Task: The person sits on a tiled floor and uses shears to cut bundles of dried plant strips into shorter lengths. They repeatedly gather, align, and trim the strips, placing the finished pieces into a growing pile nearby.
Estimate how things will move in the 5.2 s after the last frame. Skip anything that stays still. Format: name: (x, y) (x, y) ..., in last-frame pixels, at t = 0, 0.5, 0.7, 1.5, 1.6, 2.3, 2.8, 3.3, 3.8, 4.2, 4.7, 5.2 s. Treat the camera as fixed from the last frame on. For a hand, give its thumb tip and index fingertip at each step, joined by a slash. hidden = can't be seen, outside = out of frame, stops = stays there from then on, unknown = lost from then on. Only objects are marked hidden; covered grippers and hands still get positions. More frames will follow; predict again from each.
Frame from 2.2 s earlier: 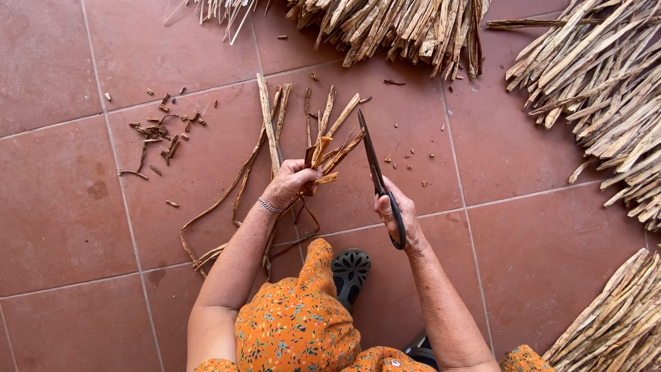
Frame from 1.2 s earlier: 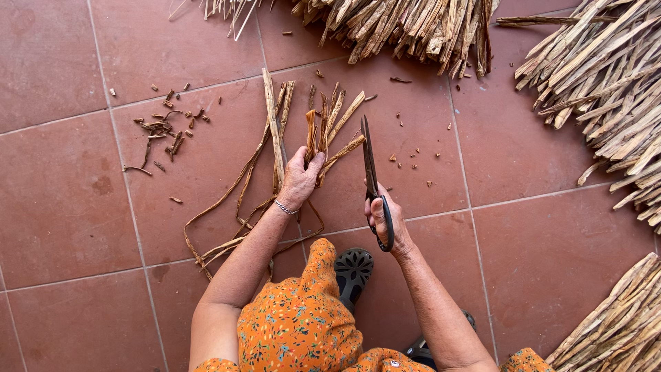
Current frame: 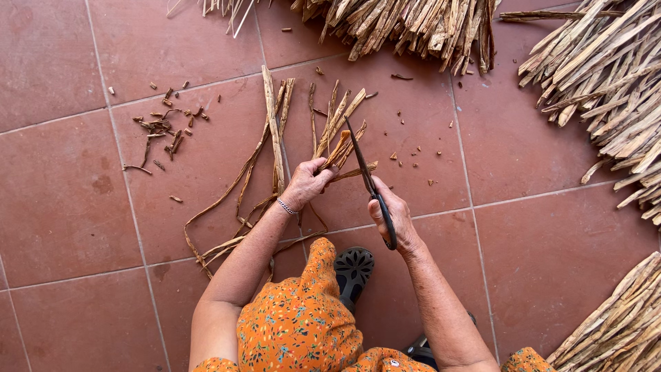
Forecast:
black-handled metal shears: (371, 186) (369, 187) (376, 177) (389, 181) (387, 179) (389, 174) (392, 176) (392, 179) (388, 176) (390, 175) (380, 176) (378, 173)
bundle of dried plant strips: (327, 165) (328, 168) (327, 162) (273, 126) (282, 126) (319, 156) (319, 158) (319, 159) (327, 166) (270, 129) (291, 129) (320, 164)
left hand: (335, 170)/(337, 171) (338, 174)/(337, 175) (340, 170)/(334, 174) (281, 109)/(276, 109) (289, 115)/(289, 113) (332, 164)/(333, 161) (329, 163)/(330, 159) (329, 166)/(331, 163) (340, 170)/(339, 165) (281, 120)/(269, 115) (302, 131)/(299, 124) (334, 169)/(334, 160)
right hand: (370, 200)/(371, 174) (364, 198)/(368, 179) (374, 190)/(368, 180) (390, 190)/(382, 183) (386, 190)/(383, 177) (390, 187)/(386, 168) (392, 190)/(393, 169) (394, 192)/(393, 172) (386, 185)/(382, 180) (389, 182)/(384, 180) (382, 186)/(378, 173) (381, 180)/(375, 168)

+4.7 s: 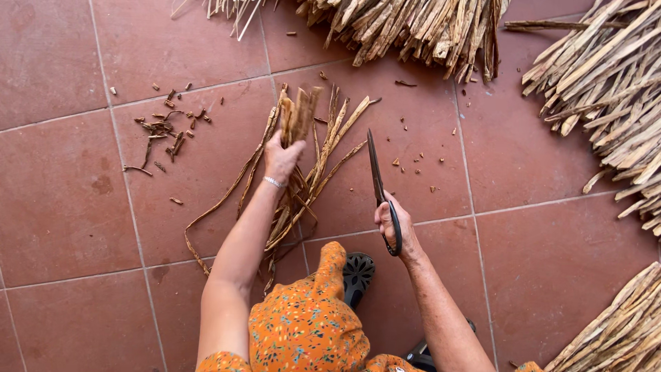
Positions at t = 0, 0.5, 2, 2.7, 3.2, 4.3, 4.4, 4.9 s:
bundle of dried plant strips: (290, 143) (319, 180) (260, 151) (302, 180) (312, 182) (297, 162) (309, 170) (318, 187)
left hand: (301, 145)/(298, 138) (333, 186)/(334, 176) (266, 139)/(261, 138) (312, 175)/(316, 161) (323, 181)/(328, 172) (310, 152)/(308, 143) (323, 166)/(324, 155) (331, 188)/(336, 180)

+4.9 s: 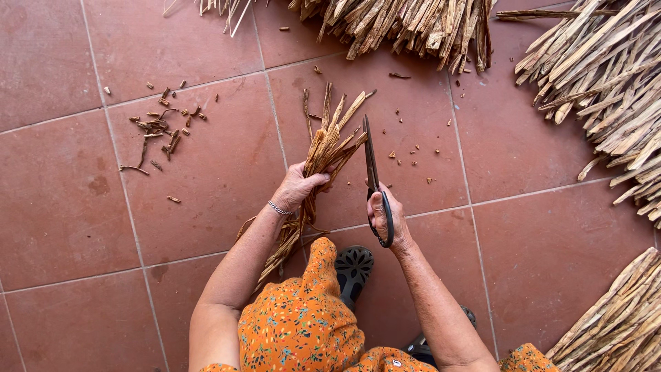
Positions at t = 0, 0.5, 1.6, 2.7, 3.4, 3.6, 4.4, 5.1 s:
black-handled metal shears: (374, 183) (378, 183) (375, 181) (374, 184) (387, 182) stops
bundle of dried plant strips: (314, 176) (309, 172) (315, 165) (317, 175) (296, 164) (299, 161) (297, 172) (292, 176)
left hand: (327, 176)/(332, 168) (322, 165)/(320, 156) (328, 159)/(328, 149) (334, 174)/(335, 165) (310, 143)/(299, 135) (310, 138)/(301, 134) (309, 157)/(308, 152) (304, 166)/(302, 163)
right hand: (375, 193)/(368, 181) (380, 188)/(368, 188) (379, 189)/(371, 175) (371, 192)/(370, 184) (388, 186)/(377, 191) (388, 189)/(378, 191) (382, 184)/(381, 179) (382, 204)/(402, 177)

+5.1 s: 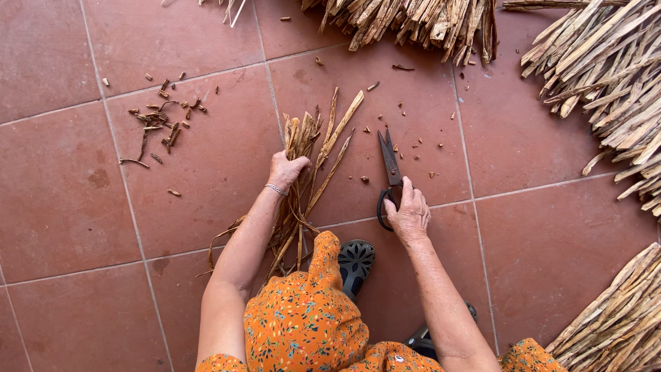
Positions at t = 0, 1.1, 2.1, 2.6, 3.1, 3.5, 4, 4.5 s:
bundle of dried plant strips: (295, 173) (336, 197) (359, 215) (363, 216) (362, 212) (362, 213) (361, 217) (365, 218)
left hand: (308, 162)/(306, 159) (355, 195)/(359, 191) (348, 183)/(344, 178) (361, 179)/(358, 179) (346, 167)/(338, 162) (330, 162)/(322, 161) (325, 165)/(325, 156) (341, 130)/(334, 128)
right hand: (386, 202)/(407, 175) (385, 177)/(379, 175) (403, 179)/(389, 185) (394, 179)/(385, 176) (391, 180)/(390, 181) (392, 178)/(390, 182) (385, 182)/(382, 183) (385, 184)/(380, 185)

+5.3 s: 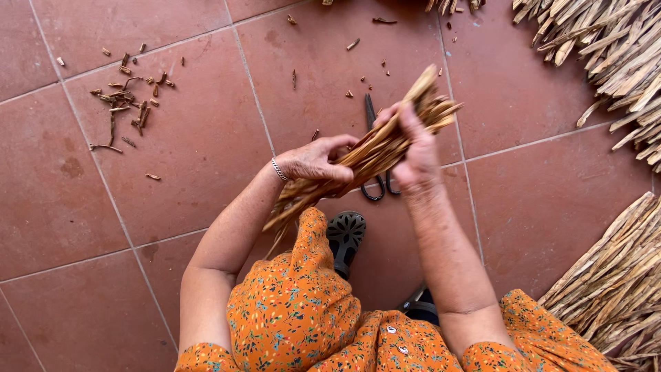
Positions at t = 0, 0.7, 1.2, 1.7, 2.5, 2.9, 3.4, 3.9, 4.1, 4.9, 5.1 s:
black-handled metal shears: (375, 155) (375, 155) (375, 155) (375, 155) (375, 155) (375, 155) (372, 163) (443, 145) (410, 163) (409, 156) (408, 152)
bundle of dried plant strips: (367, 158) (512, 95) (524, 86) (335, 170) (316, 133) (301, 137) (289, 139) (284, 136) (283, 134) (284, 144) (285, 148)
left hand: (348, 178)/(359, 154) (294, 151)/(288, 145) (393, 193)/(409, 195) (337, 134)/(339, 127) (329, 124)/(328, 126) (303, 113)/(321, 129) (295, 130)/(300, 138) (288, 131)/(287, 139) (288, 130)/(291, 136) (292, 152)/(295, 149) (294, 155)/(293, 159)
right hand: (410, 105)/(397, 112) outside/(659, 55) outside/(628, 76) (330, 255)/(334, 242) (295, 261)/(276, 242) (347, 187)/(354, 177) (365, 190)/(374, 172) (434, 162)/(399, 143) (408, 168)/(364, 167) (416, 154)/(352, 165) (411, 153)/(354, 161)

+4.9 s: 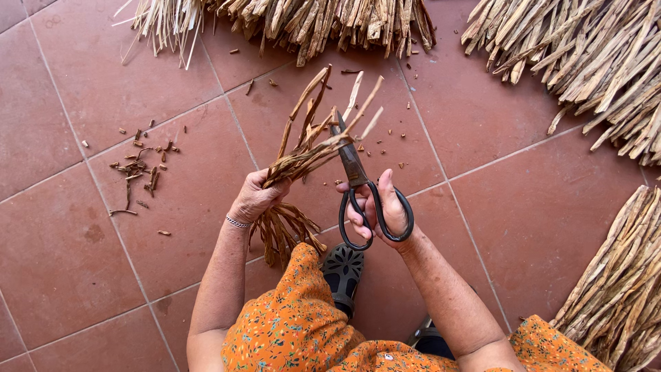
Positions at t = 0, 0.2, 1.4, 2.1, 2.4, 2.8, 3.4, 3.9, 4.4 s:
black-handled metal shears: (358, 180) (360, 175) (378, 168) (373, 167) (385, 164) (396, 161) (372, 169) (387, 165) (381, 164)
bundle of dried plant strips: (279, 176) (281, 179) (283, 179) (290, 183) (288, 176) (277, 176) (282, 183) (281, 186) (277, 188)
left hand: (287, 182)/(290, 179) (289, 185)/(290, 188) (291, 180)/(295, 184) (301, 188)/(305, 177) (294, 177)/(296, 186) (277, 164)/(288, 179) (282, 177)/(289, 190) (284, 182)/(288, 196) (279, 182)/(283, 197)
right hand: (394, 172)/(339, 188) (389, 171)/(342, 184) (375, 180)/(374, 159) (373, 175)/(371, 167) (390, 167)/(372, 169) (406, 171)/(383, 159) (391, 180)/(361, 164) (397, 172)/(373, 164) (391, 173)/(371, 157)

